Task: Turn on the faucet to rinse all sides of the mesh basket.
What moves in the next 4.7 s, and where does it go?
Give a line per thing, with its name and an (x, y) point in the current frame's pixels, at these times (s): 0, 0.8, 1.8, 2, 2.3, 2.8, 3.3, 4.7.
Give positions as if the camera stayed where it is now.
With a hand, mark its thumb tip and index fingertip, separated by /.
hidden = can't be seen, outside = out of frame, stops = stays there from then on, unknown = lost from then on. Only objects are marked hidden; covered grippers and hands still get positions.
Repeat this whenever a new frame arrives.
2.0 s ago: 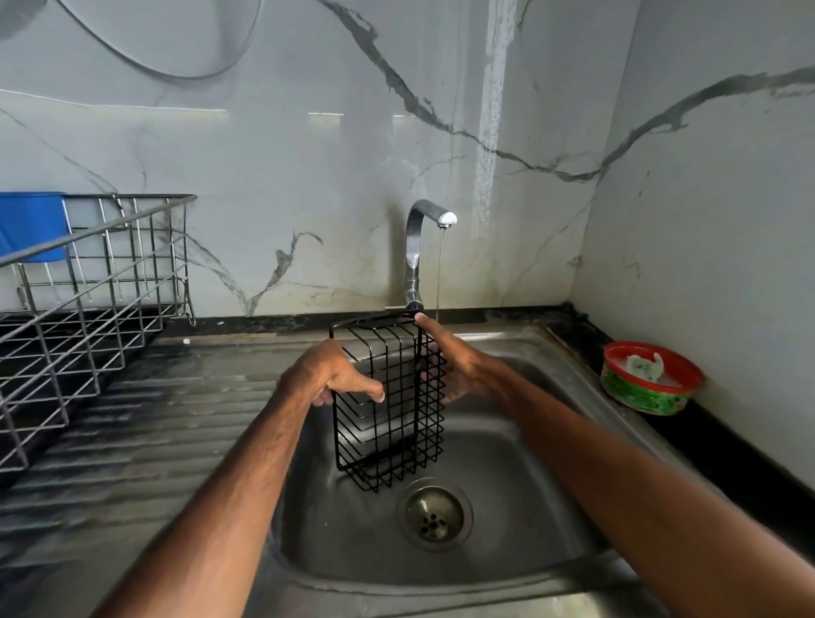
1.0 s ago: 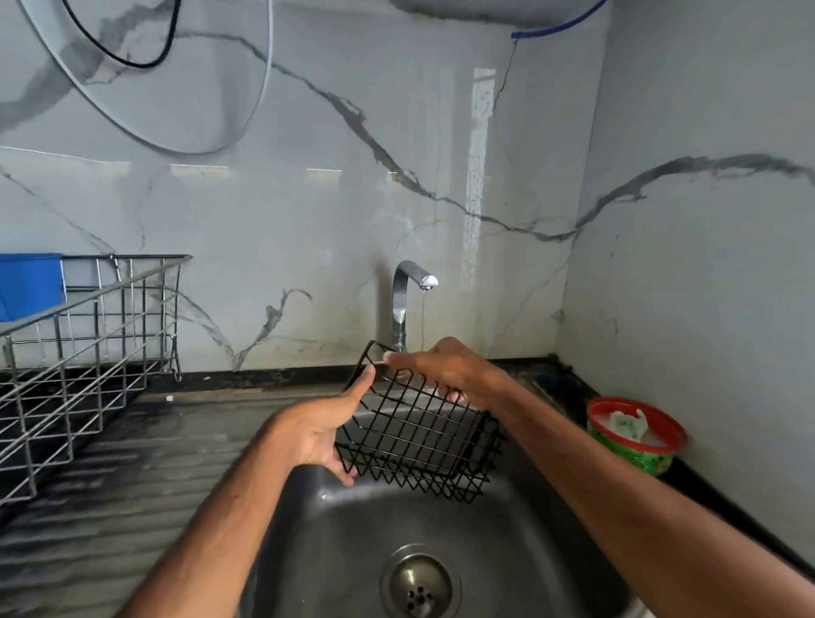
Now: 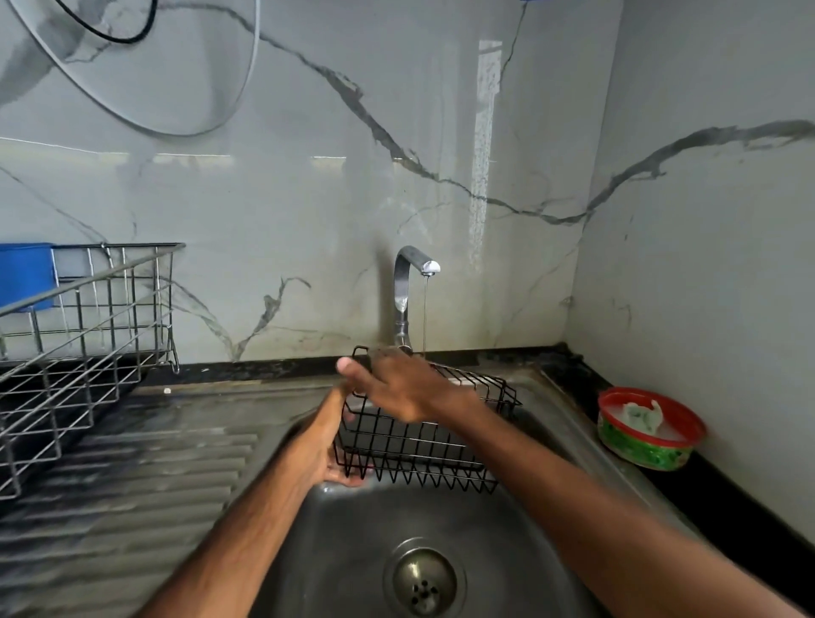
black wire mesh basket: (423, 422) (408, 422) (389, 411) (384, 413) (390, 408) (392, 403) (418, 411) (410, 437)
left hand: (356, 363)/(361, 421) (341, 365)/(346, 418) (338, 372)/(333, 411) (333, 381)/(325, 415) (324, 382)/(330, 424) (308, 353)/(296, 391) (364, 396)/(340, 419) (380, 395)/(350, 404)
right hand: (342, 360)/(368, 386) (328, 359)/(353, 371) (367, 377)/(368, 340) (432, 378)/(432, 365) (446, 354)/(455, 349) (446, 344)/(448, 360) (472, 352)/(479, 382) (432, 372)/(444, 404)

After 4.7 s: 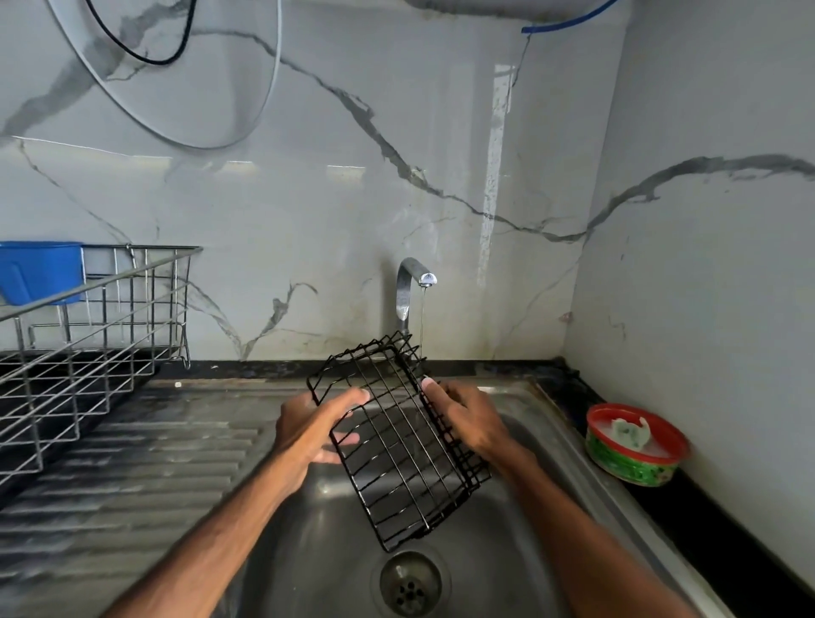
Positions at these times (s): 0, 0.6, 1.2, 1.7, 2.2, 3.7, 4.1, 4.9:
black wire mesh basket: (401, 440) (422, 444) (423, 439) (430, 432) (440, 439) (433, 413) (413, 416) (388, 409)
left hand: (374, 397)/(346, 406) (362, 366)/(360, 384) (343, 389)/(348, 421) (365, 401)/(359, 433) (386, 384)/(369, 417) (412, 344)/(367, 358) (395, 347)/(362, 368) (366, 355)/(318, 366)
right hand: (425, 378)/(436, 410) (441, 372)/(446, 402) (401, 370)/(417, 392) (395, 369)/(417, 384) (402, 365)/(406, 382) (403, 297)/(389, 315) (383, 344)/(382, 329) (377, 377)/(384, 360)

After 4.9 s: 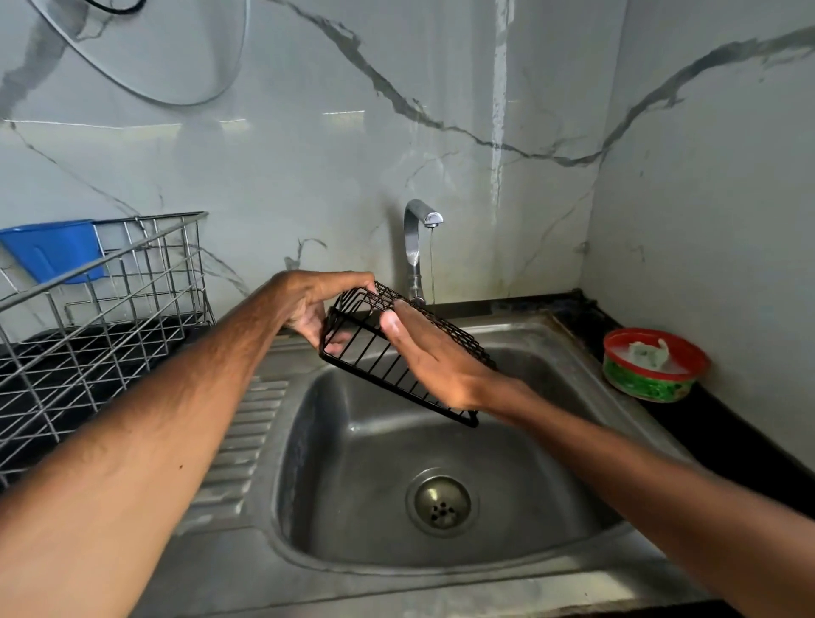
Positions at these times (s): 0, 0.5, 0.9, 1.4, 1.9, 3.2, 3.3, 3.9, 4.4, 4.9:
black wire mesh basket: (406, 352) (391, 353) (383, 352) (383, 350) (380, 338) (375, 334) (374, 333) (405, 342) (420, 353) (425, 351)
left hand: (379, 301)/(335, 317) (369, 297)/(319, 314) (351, 310)/(305, 333) (346, 304)/(297, 330) (333, 293)/(286, 308) (367, 287)/(332, 294) (377, 286)/(351, 306) (371, 349)/(349, 279) (366, 390)/(336, 310) (391, 382)/(363, 377)
right hand: (390, 319)/(397, 304) (379, 284)/(378, 291) (412, 350)/(420, 356) (402, 295)/(413, 318) (441, 303)/(451, 343) (442, 296)/(443, 321) (453, 299)/(455, 325) (468, 316)/(479, 338) (473, 327)/(479, 338) (464, 312)/(489, 318)

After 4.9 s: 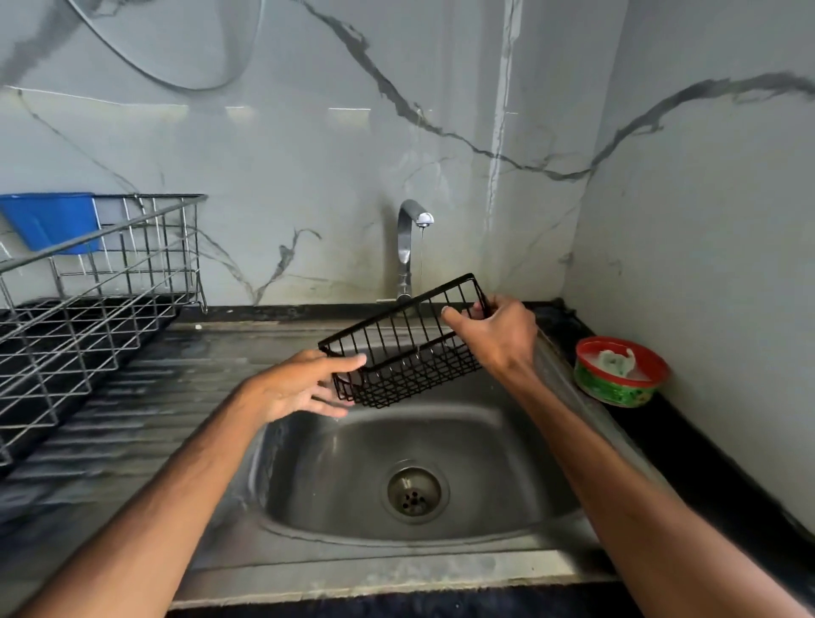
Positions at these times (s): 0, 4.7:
black wire mesh basket: (407, 344) (408, 416)
right hand: (447, 309)/(471, 317) (397, 367)/(405, 370)

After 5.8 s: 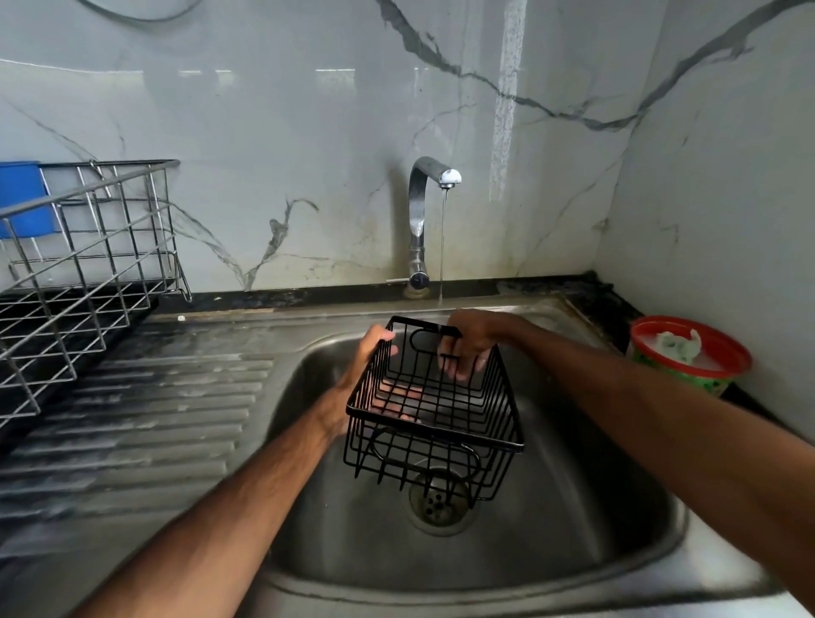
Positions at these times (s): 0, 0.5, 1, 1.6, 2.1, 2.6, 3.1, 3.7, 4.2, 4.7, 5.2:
black wire mesh basket: (433, 410) (432, 410) (419, 401) (409, 406) (393, 402) (378, 399) (387, 404) (407, 410) (406, 401) (400, 381) (411, 386)
right hand: (464, 379)/(448, 369) (407, 325)/(408, 330) (462, 343)/(447, 352) (435, 374)/(444, 362) (458, 357)/(457, 364) (424, 350)/(428, 353) (430, 354)/(429, 357) (436, 339)/(430, 355) (431, 319)/(427, 328) (429, 337)/(424, 349) (431, 326)/(429, 349)

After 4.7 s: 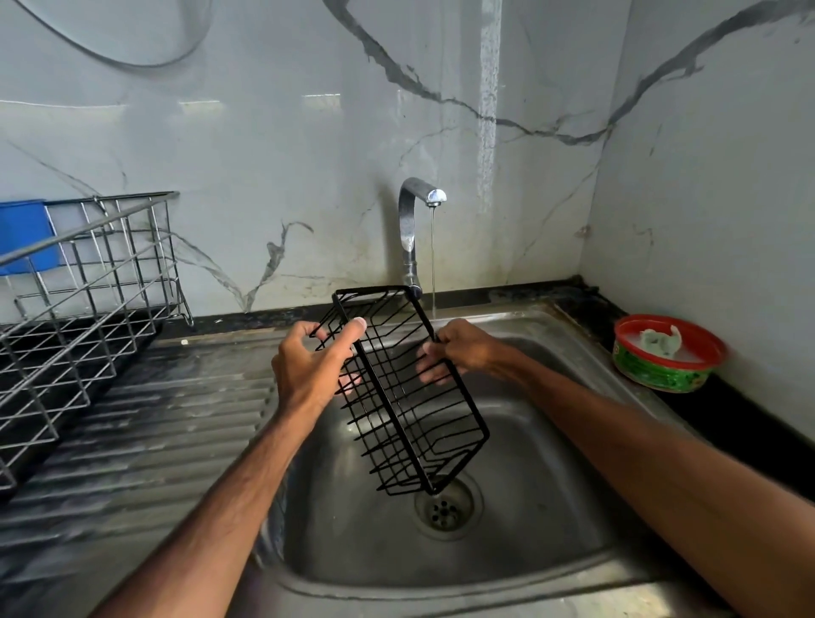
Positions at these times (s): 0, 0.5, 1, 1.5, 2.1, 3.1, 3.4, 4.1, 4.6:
black wire mesh basket: (400, 390) (411, 394) (444, 420) (449, 428) (428, 413) (410, 399) (411, 392) (435, 403) (417, 386)
left hand: (357, 319)/(332, 338) (325, 304)/(321, 327) (379, 365)/(388, 413) (380, 358)/(393, 410) (360, 352)/(374, 403) (342, 342)/(363, 394) (342, 339)/(363, 387) (362, 338)/(382, 383) (348, 329)/(372, 383)
right hand: (425, 347)/(421, 358) (426, 336)/(426, 358) (433, 359)/(435, 374) (405, 349)/(409, 357) (423, 361)/(424, 365) (413, 344)/(410, 348) (420, 337)/(429, 378) (386, 290)/(380, 357) (424, 318)/(446, 386)

